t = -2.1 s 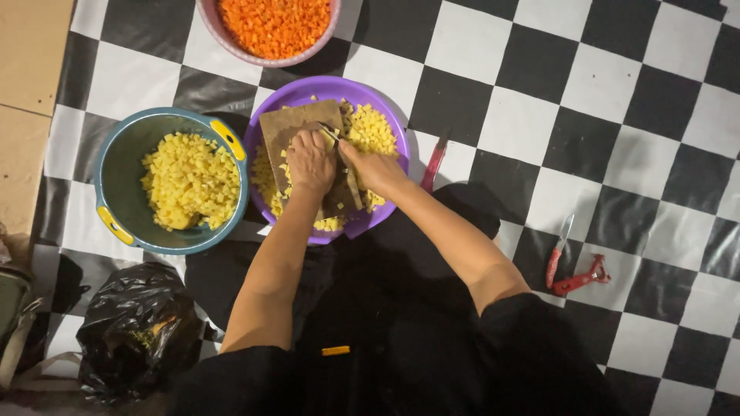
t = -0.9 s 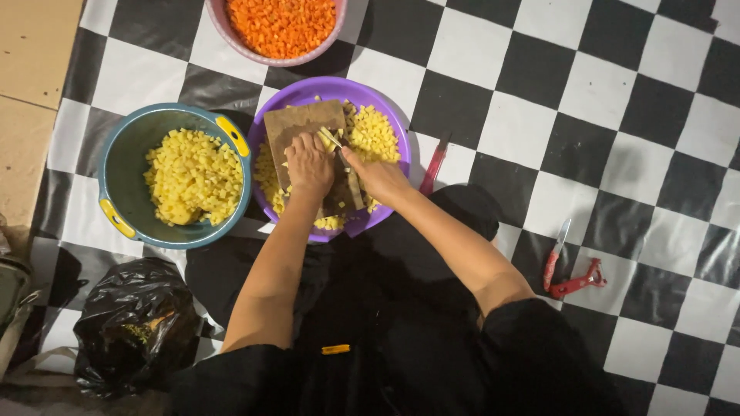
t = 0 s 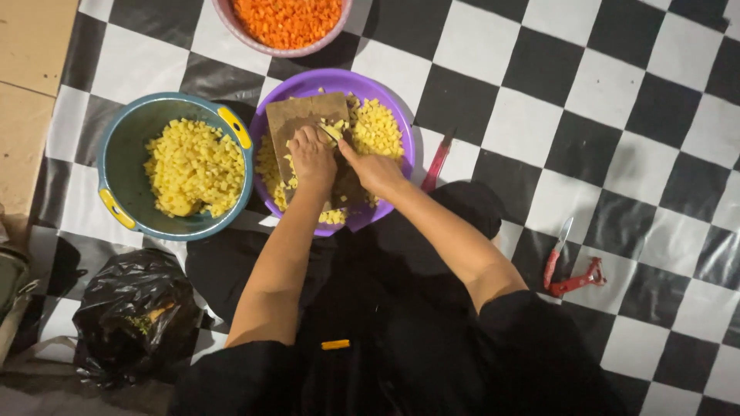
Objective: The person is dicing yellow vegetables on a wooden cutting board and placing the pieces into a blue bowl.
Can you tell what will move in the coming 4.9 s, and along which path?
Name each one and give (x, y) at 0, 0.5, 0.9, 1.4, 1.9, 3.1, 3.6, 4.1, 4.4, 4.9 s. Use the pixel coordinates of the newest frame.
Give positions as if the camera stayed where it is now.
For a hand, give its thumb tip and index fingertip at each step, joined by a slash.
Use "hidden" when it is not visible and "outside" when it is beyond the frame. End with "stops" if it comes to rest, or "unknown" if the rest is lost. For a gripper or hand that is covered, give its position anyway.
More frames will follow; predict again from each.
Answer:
steel kitchen knife: (336, 139) (340, 143) (337, 144) (338, 148) (334, 150) (331, 150) (334, 156) (330, 154) (334, 159) (333, 163)
left hand: (332, 150)/(313, 131) (336, 158)/(313, 136) (324, 151)/(315, 137) (334, 160)/(309, 131) (328, 155)/(316, 144) (321, 152)/(311, 146) (325, 162)/(309, 141) (312, 152)/(307, 148) (319, 161)/(304, 159) (304, 161)/(300, 145)
right hand: (367, 168)/(341, 140) (372, 177)/(348, 149) (360, 175)/(343, 153) (347, 158)/(351, 173) (347, 169)/(346, 162) (362, 181)/(338, 152) (368, 188)/(345, 162) (363, 185)/(339, 156) (366, 193)/(344, 164) (364, 192)/(342, 165)

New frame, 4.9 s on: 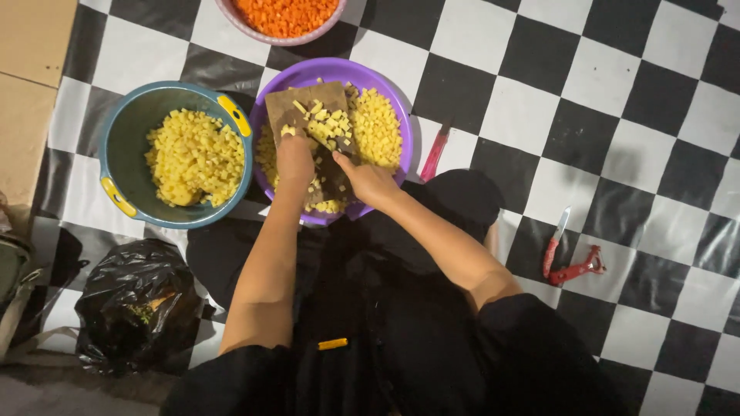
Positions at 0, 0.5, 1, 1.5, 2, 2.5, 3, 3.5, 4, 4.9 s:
steel kitchen knife: (330, 150) (331, 152) (331, 158) (336, 157) (342, 160) (337, 160) (338, 157) (336, 165) (344, 171) (354, 159)
left hand: (299, 149)/(296, 132) (299, 143)/(301, 147) (301, 139)/(303, 146) (308, 151)/(306, 146) (299, 150)/(291, 142) (309, 147)/(308, 148) (307, 146)/(303, 150) (311, 149)/(308, 146) (323, 150)/(317, 146) (335, 150)/(323, 143)
right hand: (361, 181)/(338, 152) (357, 182)/(337, 157) (355, 187)/(335, 162) (363, 191)/(344, 162) (367, 198)/(352, 166) (368, 194)/(347, 166) (364, 191)/(344, 162) (360, 195)/(344, 170) (373, 205)/(355, 180) (369, 178)/(356, 158)

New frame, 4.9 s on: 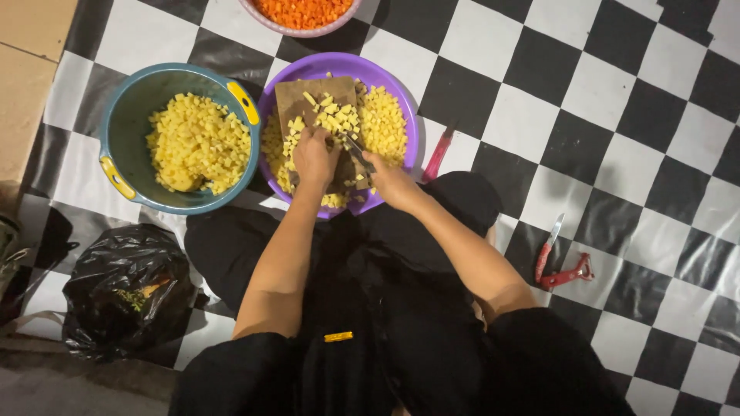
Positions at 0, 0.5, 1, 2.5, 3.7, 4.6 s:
steel kitchen knife: (360, 156) (358, 152) (350, 153) (367, 164) (369, 162) (177, 107)
wooden cutting board: (321, 138) (321, 138) (321, 138) (321, 138) (324, 134) (181, 151)
bunch of chopped potato pieces: (333, 122) (332, 121) (337, 123) (337, 125) (319, 135) (179, 155)
left hand: (339, 146)/(328, 138) (329, 150)/(329, 149) (328, 115)/(323, 114) (332, 123)/(326, 120) (289, 140)/(283, 130) (133, 160)/(143, 156)
right hand: (374, 176)/(362, 155) (375, 179)/(366, 154) (374, 185)/(359, 162) (381, 196)/(375, 169) (363, 167)/(366, 161) (196, 150)/(209, 138)

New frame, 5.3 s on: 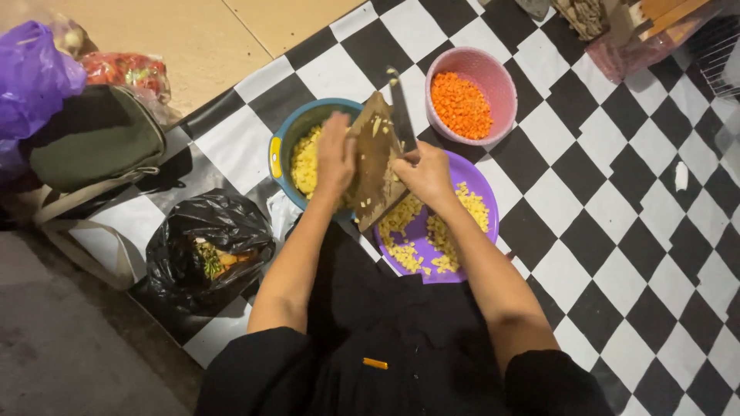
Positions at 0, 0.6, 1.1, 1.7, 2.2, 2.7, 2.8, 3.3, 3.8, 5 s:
steel kitchen knife: (404, 121) (504, 182) (493, 217) (480, 227) (488, 230) (471, 229) (473, 230) (495, 240) (482, 232) (475, 225)
wooden cutting board: (376, 162) (436, 187) (441, 207) (441, 208) (435, 213) stops
left hand: (352, 138)/(348, 115) (340, 118)/(345, 113) (347, 112)/(337, 114) (360, 114)/(355, 110) (366, 125)/(352, 110) (343, 187)/(347, 168) (337, 174)/(348, 162) (338, 111)/(337, 100) (350, 160)/(350, 160) (333, 135)/(331, 126)
right hand: (394, 166)/(402, 162) (472, 211)/(481, 201) (473, 235)/(475, 237) (468, 239)/(467, 246) (477, 245)/(483, 247) (462, 247)/(469, 241) (466, 248)/(471, 244) (479, 255)/(478, 260) (472, 245)/(471, 251) (466, 241)/(462, 246)

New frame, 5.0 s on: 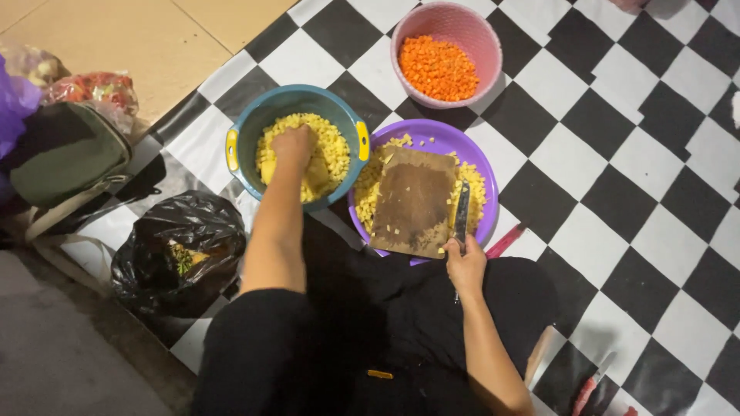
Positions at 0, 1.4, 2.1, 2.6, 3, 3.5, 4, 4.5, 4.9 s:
steel kitchen knife: (461, 221) (434, 236) (432, 249) (428, 238) (430, 238) (432, 248) (434, 249) (419, 241) (428, 241)
peeled potato: (298, 150) (402, 219) (417, 221) (415, 220) (410, 220) (406, 218) (412, 219) (408, 221) (401, 221)
left hand: (306, 142)/(305, 133) (402, 238)/(399, 209) (412, 230)/(410, 215) (412, 238)/(408, 215) (409, 242)/(402, 216) (405, 244)/(402, 221) (408, 230)/(407, 220) (408, 242)/(402, 216) (416, 234)/(400, 217)
right hand: (453, 240)/(448, 246) (437, 264)/(444, 249) (440, 278)/(442, 276) (434, 258)/(433, 257) (433, 258)/(434, 261) (436, 273)/(439, 271) (441, 276)/(439, 274) (426, 262)/(426, 254) (433, 253)/(433, 251)

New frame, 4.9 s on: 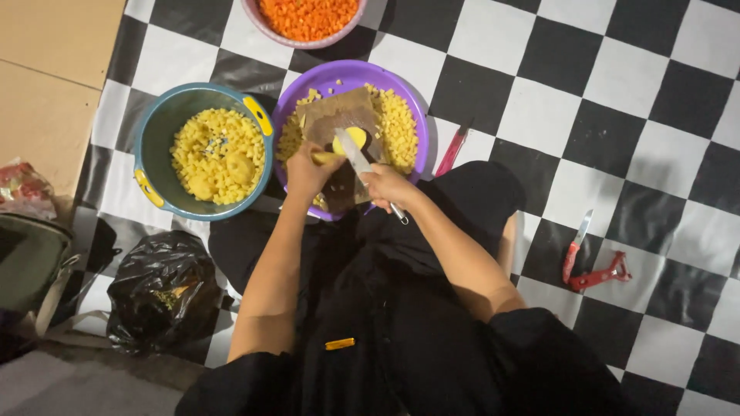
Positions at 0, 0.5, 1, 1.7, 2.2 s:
steel kitchen knife: (358, 163) (364, 155) (348, 169) stops
round potato slice: (342, 144) (351, 138) (350, 129) stops
left hand: (342, 162)/(321, 153) (329, 153)/(314, 160) (316, 148)/(320, 153) stops
right hand: (365, 173)/(371, 170) (375, 180)/(380, 173) (366, 191)/(364, 185) stops

